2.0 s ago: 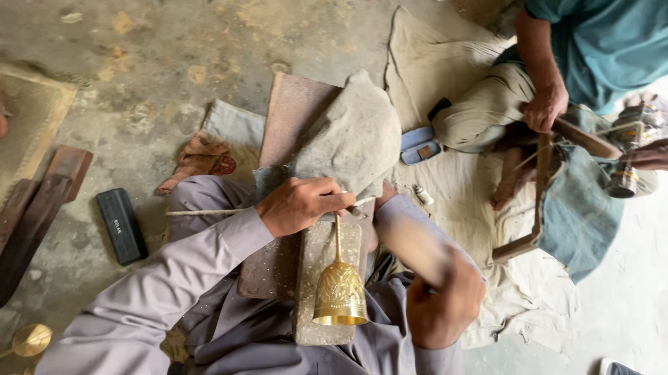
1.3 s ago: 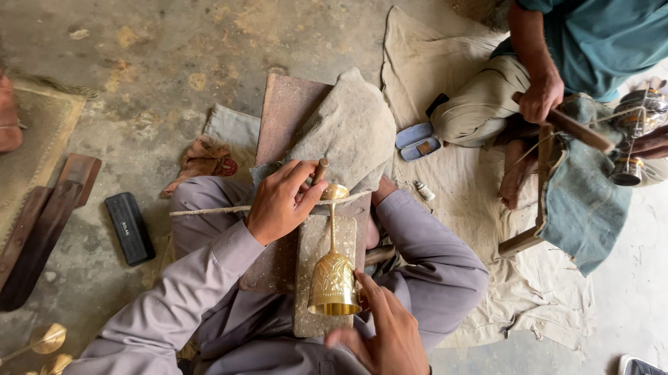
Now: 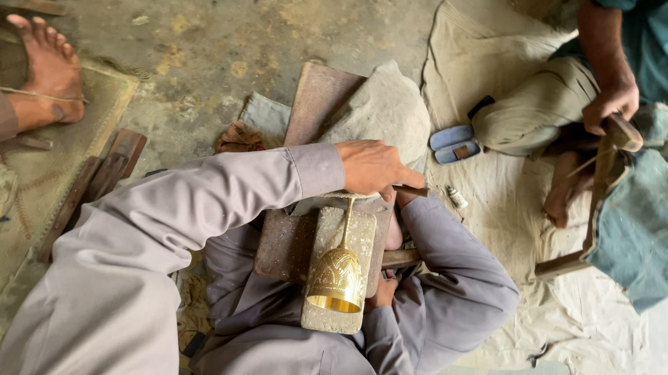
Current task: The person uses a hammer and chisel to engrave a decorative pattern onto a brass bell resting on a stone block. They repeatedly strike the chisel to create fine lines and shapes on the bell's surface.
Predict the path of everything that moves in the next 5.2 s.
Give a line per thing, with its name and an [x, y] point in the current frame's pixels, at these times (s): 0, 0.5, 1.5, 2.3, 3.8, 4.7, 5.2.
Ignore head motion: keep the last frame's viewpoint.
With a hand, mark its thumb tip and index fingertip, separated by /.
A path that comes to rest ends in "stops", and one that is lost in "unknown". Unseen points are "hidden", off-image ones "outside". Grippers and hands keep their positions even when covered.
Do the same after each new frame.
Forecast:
flat wooden mallet stick: [400, 257] [400, 259] [459, 215] [460, 172] [478, 242] [461, 180] [451, 167]
small engraving chisel: [407, 190] [407, 190] [392, 171] [369, 161] [399, 190] [355, 168] [366, 161]
left hand: [390, 200]/[419, 187] [386, 190]/[419, 185] [386, 180]/[410, 167] [376, 178]/[370, 155] [381, 187]/[410, 183] [365, 177]/[353, 171] [370, 175]/[365, 158]
right hand: [377, 268]/[371, 264] [383, 260]/[384, 257] [458, 214]/[467, 177] [471, 196]/[493, 150] [447, 253]/[475, 239] [455, 173]/[449, 149] [475, 188]/[478, 152]

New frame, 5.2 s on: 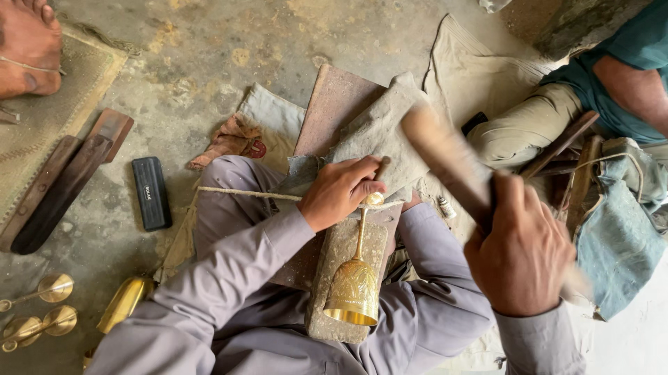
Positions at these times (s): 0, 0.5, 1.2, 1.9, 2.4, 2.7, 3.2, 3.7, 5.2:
flat wooden mallet stick: [488, 200] [492, 250] [495, 245] [478, 188] [471, 249] [413, 303] [420, 303] [420, 303] [461, 282]
small engraving chisel: [380, 171] [406, 202] [386, 181] [366, 174] [339, 163] [292, 171] [293, 174] [295, 176] [409, 203]
left hand: [383, 186]/[379, 167] [393, 196]/[419, 200] [386, 200]/[389, 175] [371, 188]/[364, 177] [351, 173]/[340, 175] [305, 173]/[296, 167] [308, 177]/[298, 172] [310, 177]/[299, 172] [400, 202]/[423, 203]
right hand: [490, 216]/[500, 182] [465, 259]/[490, 244] [491, 266]/[519, 235] [477, 202]/[494, 159] [467, 264]/[478, 232] [392, 307]/[417, 288] [348, 312]/[367, 282] [402, 297]/[399, 284] [397, 291]/[426, 278]

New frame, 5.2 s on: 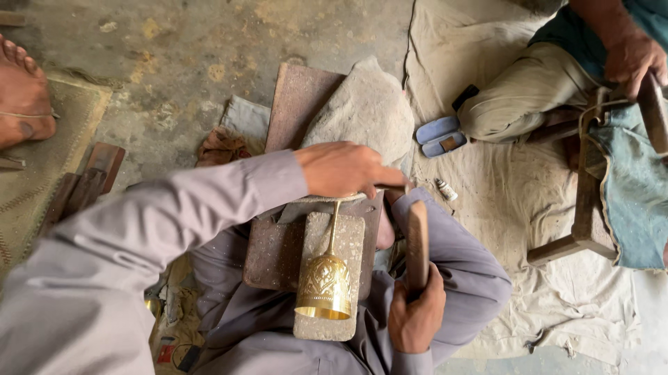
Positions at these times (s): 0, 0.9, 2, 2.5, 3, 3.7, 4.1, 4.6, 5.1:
flat wooden mallet stick: [416, 260] [445, 183] [448, 258] [457, 232] [443, 188] [454, 174] [474, 223] [454, 234] [496, 215]
small engraving chisel: [389, 187] [353, 168] [375, 173] [386, 188] [347, 167] [362, 165] [385, 189] [376, 193] [365, 168]
left hand: [380, 189]/[404, 185] [361, 184]/[355, 159] [373, 190]/[378, 165] [372, 191]/[404, 179] [360, 180]/[349, 168] [366, 183]/[363, 166] [370, 191]/[397, 182] [362, 193]/[376, 188] [365, 186]/[369, 161]
right hand: [400, 279]/[429, 262] [471, 204]/[466, 168] [438, 281]/[459, 258] [457, 249]/[478, 226] [471, 194]/[465, 157] [477, 193]/[480, 157] [467, 245]/[479, 216] [461, 239]/[475, 210] [472, 231]/[507, 200]

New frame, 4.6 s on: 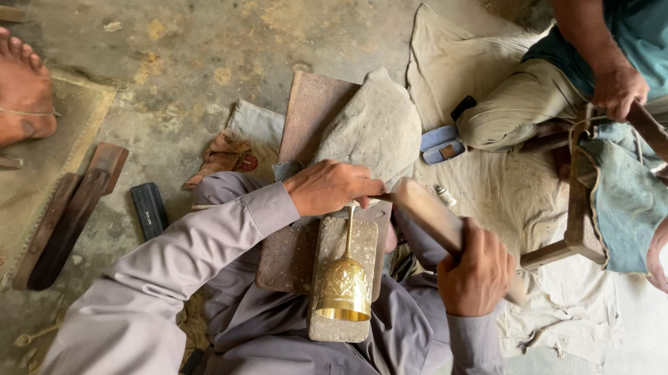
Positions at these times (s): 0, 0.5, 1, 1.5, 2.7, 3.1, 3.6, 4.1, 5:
flat wooden mallet stick: [457, 240] [505, 222] [466, 184] [436, 162] [389, 257] [389, 257] [383, 290] [439, 279] [437, 265]
small engraving chisel: [380, 196] [371, 171] [361, 170] [347, 169] [299, 199] [298, 199] [380, 161] [405, 202] [388, 159]
left hand: [366, 196]/[380, 191] [370, 189]/[376, 165] [366, 186]/[363, 165] [355, 180]/[345, 173] [315, 206]/[304, 202] [316, 206]/[305, 202] [389, 180]/[390, 161] [392, 198]/[409, 204] [389, 173]/[390, 158]
right hand: [460, 245]/[475, 217] [474, 237]/[509, 208] [473, 184]/[475, 163] [465, 169]/[462, 137] [358, 298]/[374, 255] [337, 324]/[379, 258] [375, 286]/[414, 266] [403, 295]/[425, 272] [409, 286]/[431, 268]

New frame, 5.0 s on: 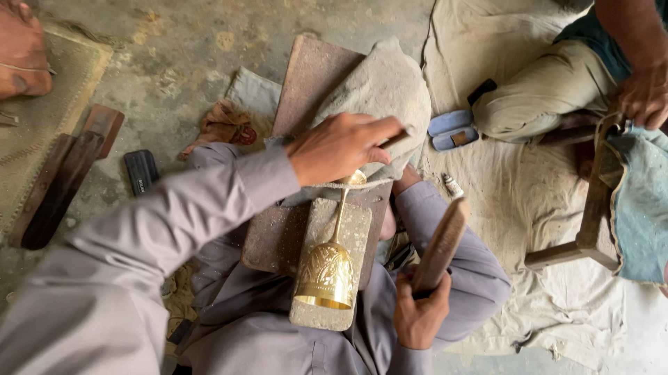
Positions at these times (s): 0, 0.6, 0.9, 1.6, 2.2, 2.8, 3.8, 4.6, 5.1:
flat wooden mallet stick: [436, 256] [493, 175] [484, 191] [429, 250] [482, 256] [487, 194] [495, 189] [480, 231] [483, 232]
small engraving chisel: [394, 141] [373, 157] [390, 159] [401, 197] [397, 168] [383, 158] [391, 162] [398, 184] [379, 149]
left hand: [394, 156]/[396, 139] [378, 170]/[376, 146] [385, 171]/[390, 151] [382, 190]/[396, 191] [389, 186]/[404, 159] [379, 172]/[382, 153] [376, 161]/[398, 154] [380, 175]/[421, 174] [380, 168]/[378, 143]
right hand: [405, 275]/[429, 259] [486, 206]/[515, 167] [493, 221]/[508, 186] [418, 268]/[448, 255] [459, 274]/[495, 257] [495, 208]/[508, 173] [491, 225]/[512, 187] [470, 254]/[500, 229] [486, 266]/[507, 229]

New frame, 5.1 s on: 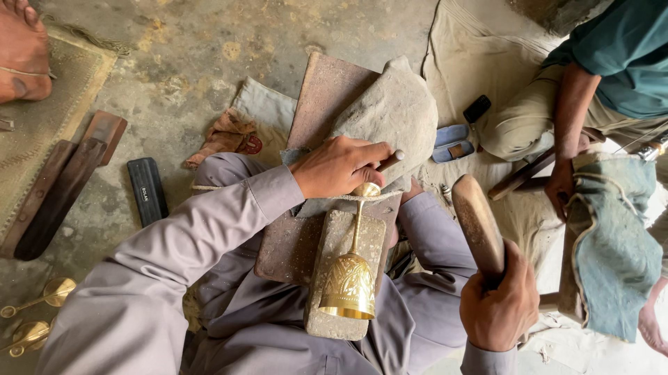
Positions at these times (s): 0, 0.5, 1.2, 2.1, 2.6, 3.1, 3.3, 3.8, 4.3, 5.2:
flat wooden mallet stick: [484, 242] [509, 228] [465, 181] [369, 286] [392, 295] [432, 290] [432, 294] [416, 274] [436, 276] [487, 242]
small engraving chisel: [386, 164] [388, 180] [368, 166] [328, 163] [345, 156] [414, 200] [418, 206] [413, 217] [400, 172] [400, 173]
left hand: [387, 181]/[384, 157] [383, 198]/[397, 173] [374, 182]/[367, 164] [339, 173]/[328, 171] [357, 167]/[351, 155] [398, 196]/[423, 198] [396, 209]/[417, 201] [396, 209]/[399, 208] [399, 193]/[393, 176] [401, 190]/[399, 171]
right hand: [487, 274]/[506, 240] [514, 260]/[535, 225] [488, 203]/[489, 169] [348, 324]/[393, 286] [351, 319]/[359, 289] [400, 306]/[428, 277] [402, 301]/[434, 278] [384, 302]/[432, 278] [410, 303]/[449, 272] [491, 258]/[513, 204]

